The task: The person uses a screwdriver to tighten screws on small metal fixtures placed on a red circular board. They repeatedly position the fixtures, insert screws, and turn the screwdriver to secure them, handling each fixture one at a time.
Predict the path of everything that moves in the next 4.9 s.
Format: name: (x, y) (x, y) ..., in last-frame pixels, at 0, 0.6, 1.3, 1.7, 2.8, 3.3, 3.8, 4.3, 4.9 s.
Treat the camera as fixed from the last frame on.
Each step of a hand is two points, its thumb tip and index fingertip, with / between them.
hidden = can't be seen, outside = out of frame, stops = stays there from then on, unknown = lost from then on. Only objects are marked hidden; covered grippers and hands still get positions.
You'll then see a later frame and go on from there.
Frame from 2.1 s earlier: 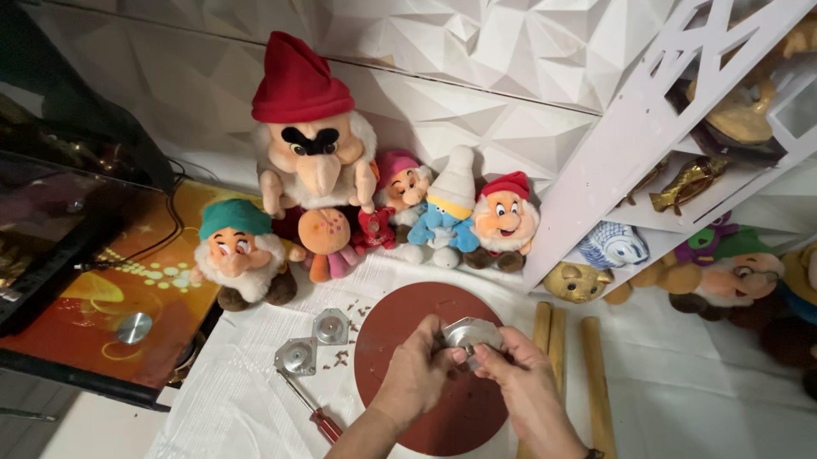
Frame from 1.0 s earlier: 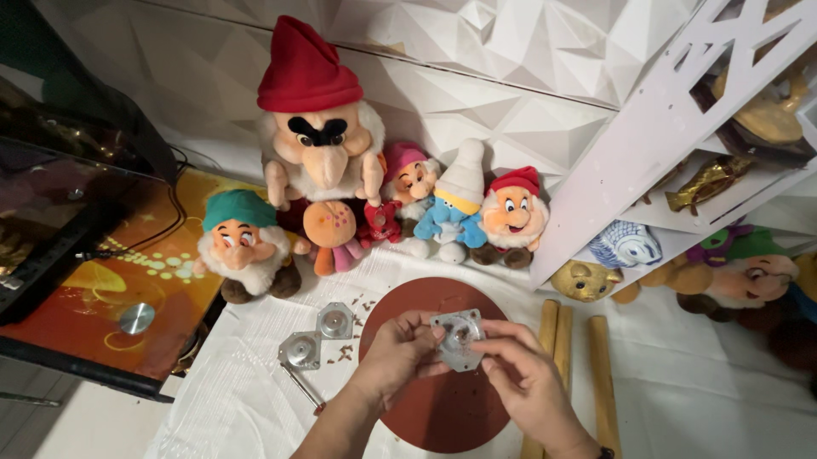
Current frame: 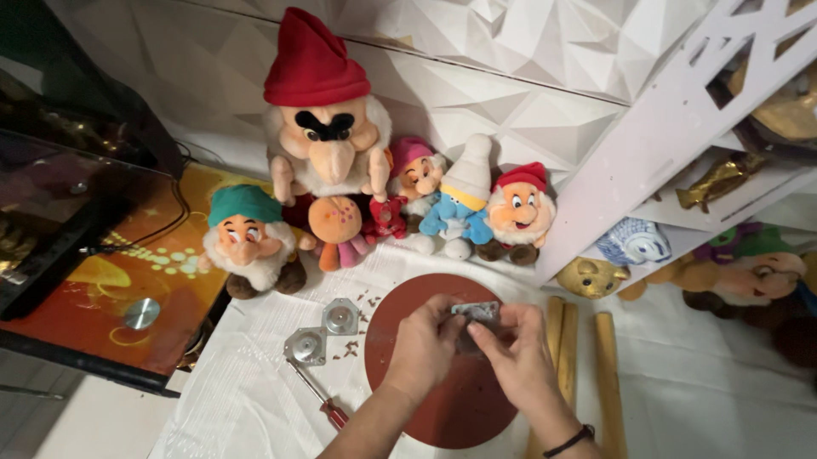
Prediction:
silver metal mounting plate: (474, 319) (470, 323) (384, 333) (399, 345) (465, 292) (476, 289) (461, 280) (465, 288) (462, 305)
left hand: (457, 321)/(458, 310) (473, 328)/(454, 313) (369, 334)/(372, 328) (380, 331)/(384, 324) (445, 286)/(431, 273) (470, 267)/(462, 284) (445, 259)/(441, 279) (447, 308)/(449, 294) (452, 300)/(448, 300)
right hand: (475, 327)/(501, 310) (486, 325)/(483, 321) (398, 329)/(400, 329) (409, 326)/(404, 334) (478, 283)/(459, 282) (491, 291)/(468, 273) (492, 279)/(483, 276) (467, 293)/(463, 301) (481, 320)/(478, 308)

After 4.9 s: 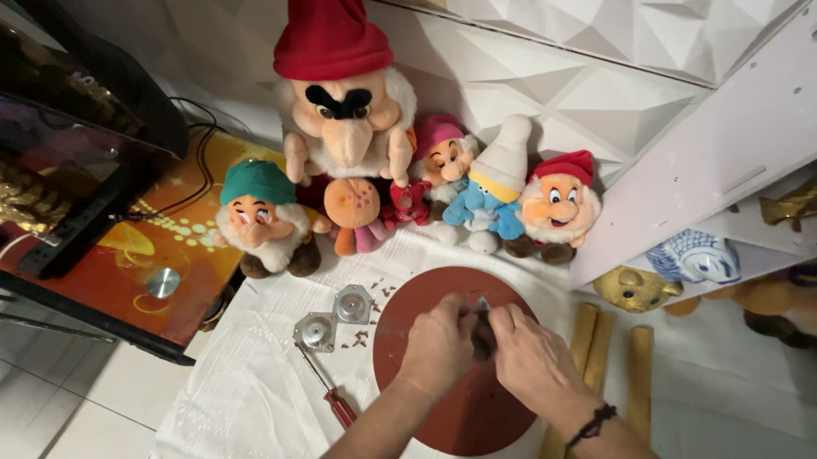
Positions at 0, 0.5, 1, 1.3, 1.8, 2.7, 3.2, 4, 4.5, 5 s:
silver metal mounting plate: (483, 321) (487, 311) (484, 313) (484, 308) (495, 300) (496, 300) (498, 295) (491, 295) (486, 296) (492, 307)
left hand: (472, 316)/(467, 314) (482, 329)/(477, 318) (473, 321)/(468, 315) (473, 316)/(473, 307) (487, 312)/(484, 306) (484, 306)/(479, 301) (488, 301)/(485, 292) (481, 301)/(478, 294) (479, 299)/(473, 294) (484, 312)/(481, 304)
right hand: (503, 341)/(500, 327) (496, 306)/(491, 314) (497, 322)/(505, 322) (491, 312)/(497, 314) (499, 307)/(513, 307) (507, 306)/(513, 301) (508, 304)/(514, 298) (495, 293)/(512, 301) (489, 294)/(503, 302) (500, 305)/(508, 303)

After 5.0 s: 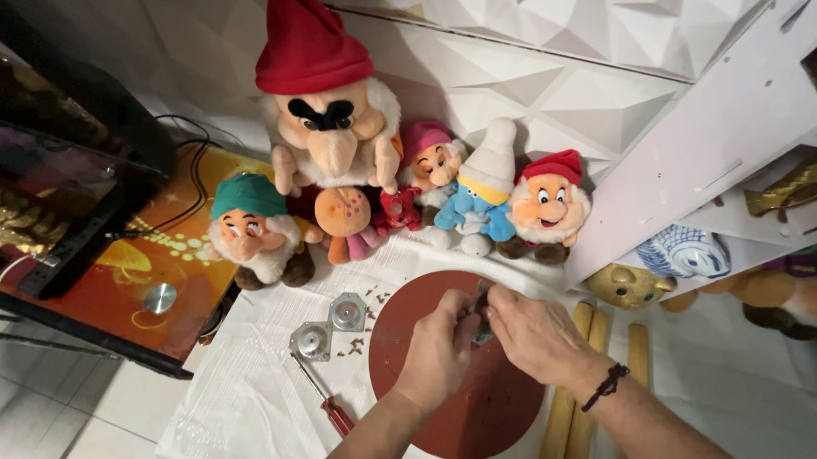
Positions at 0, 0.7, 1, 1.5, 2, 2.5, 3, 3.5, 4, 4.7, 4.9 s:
silver metal mounting plate: (483, 311) (482, 299) (475, 304) (466, 321) (470, 341) (456, 345) (475, 373) (478, 316) stops
left hand: (474, 317)/(471, 309) (465, 299)/(464, 290) (473, 301)/(471, 286) (451, 315)/(452, 299) (462, 330)/(462, 322) (445, 316)/(449, 330) (392, 365)/(392, 363) (442, 374)/(447, 339) (464, 365)/(464, 323) (471, 356)/(468, 317) (471, 357)/(468, 318)
right hand: (491, 309)/(499, 306) (501, 302)/(507, 309) (491, 306)/(503, 315) (498, 341)/(491, 329) (494, 329)/(480, 334) (502, 305)/(479, 318) (496, 370)/(485, 373) (494, 317)/(493, 313) (482, 331)/(495, 301) (483, 337)/(495, 302) (484, 338)/(497, 302)

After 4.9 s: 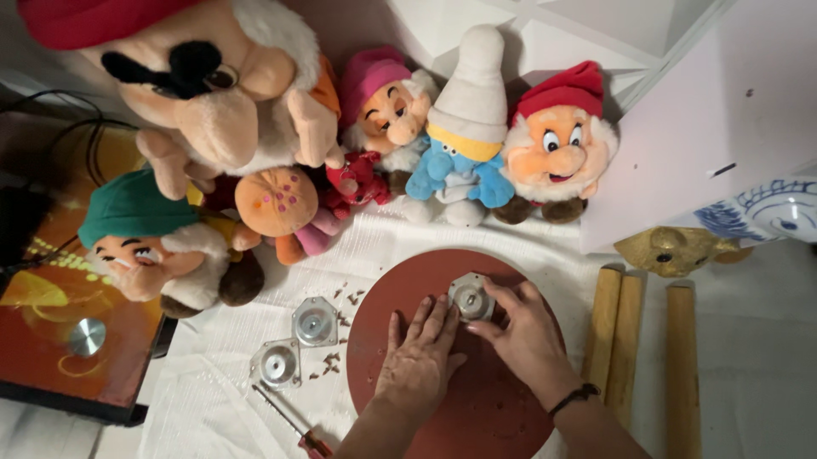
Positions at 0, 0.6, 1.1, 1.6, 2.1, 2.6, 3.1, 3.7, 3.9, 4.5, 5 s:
silver metal mounting plate: (471, 298) (474, 297) (492, 333) (497, 339) (507, 391) (491, 373) (488, 358) (496, 353) (494, 347) (492, 347) (477, 327)
left hand: (460, 359)/(452, 308) (465, 345)/(458, 293) (470, 322)/(471, 298) (464, 320)/(477, 324) (483, 381)/(482, 361) (461, 364)/(470, 356) (460, 349)/(466, 343) (469, 336)/(468, 332) (467, 332)/(469, 328) (466, 323)/(467, 325) (410, 308)/(406, 300)
right hand: (474, 331)/(486, 281) (473, 306)/(476, 294) (507, 324)/(486, 310) (516, 344)/(498, 300) (526, 401)/(502, 399) (517, 382)/(495, 363) (512, 368)/(488, 344) (502, 373)/(483, 338) (494, 365)/(494, 320) (505, 369)/(491, 332) (496, 329)/(499, 321)

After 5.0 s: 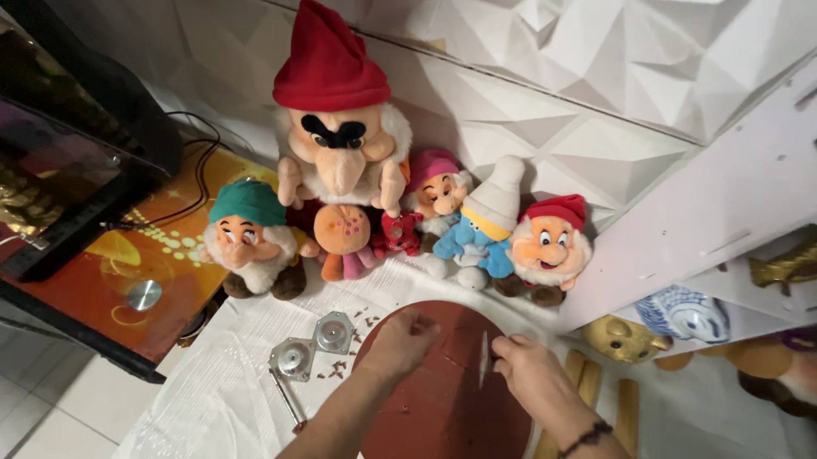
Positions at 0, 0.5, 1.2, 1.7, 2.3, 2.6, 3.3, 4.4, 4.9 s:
silver metal mounting plate: (485, 358) (457, 344) (465, 348) (465, 348) (469, 350) (469, 350) (464, 345) (466, 347) (405, 335)
left hand: (436, 331)/(431, 328) (419, 366)/(420, 346) (440, 381)/(444, 350) (438, 379)/(444, 344) (440, 380)/(445, 346) (422, 367)/(432, 342) (448, 385)/(444, 342) (453, 355)/(462, 324) (408, 331)/(400, 333)
right hand: (500, 363)/(503, 356) (469, 355)/(456, 331) (465, 370)/(482, 336) (460, 365)/(481, 334) (464, 361)/(489, 332) (506, 373)/(515, 358) (462, 367)/(482, 339) (466, 355)/(467, 345) (429, 393)/(435, 377)

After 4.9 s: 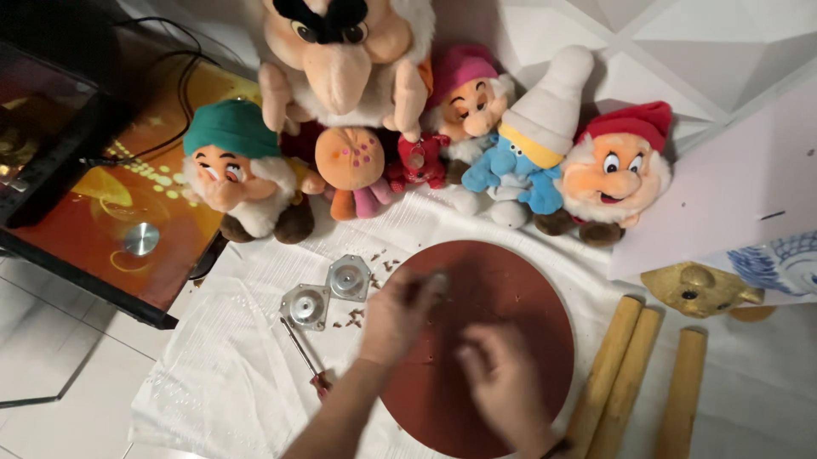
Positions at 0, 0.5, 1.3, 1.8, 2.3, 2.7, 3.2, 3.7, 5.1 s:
silver metal mounting plate: (435, 286) (391, 292) (498, 318) (495, 313) (495, 306) (497, 296) (493, 298) (490, 298) (488, 309)
red-handled screwdriver: (317, 372) (353, 378) (520, 339) (511, 330) (509, 315) (512, 300) (539, 296) hidden (550, 343)
left hand: (439, 283)/(430, 282) (393, 283)/(380, 284) (500, 326)/(490, 315) (498, 334)/(480, 323) (505, 333)/(478, 319) (503, 304)/(483, 307) (503, 318)/(480, 313) (500, 309)/(477, 319) (469, 305)/(479, 335)
right hand: (463, 350)/(470, 334) (353, 394)/(365, 368) (514, 357)/(521, 361) (505, 351)/(519, 351) (504, 343)/(519, 341) (507, 333)/(525, 332) (526, 324)/(545, 314) (526, 324)/(550, 319) (538, 354)/(558, 363)

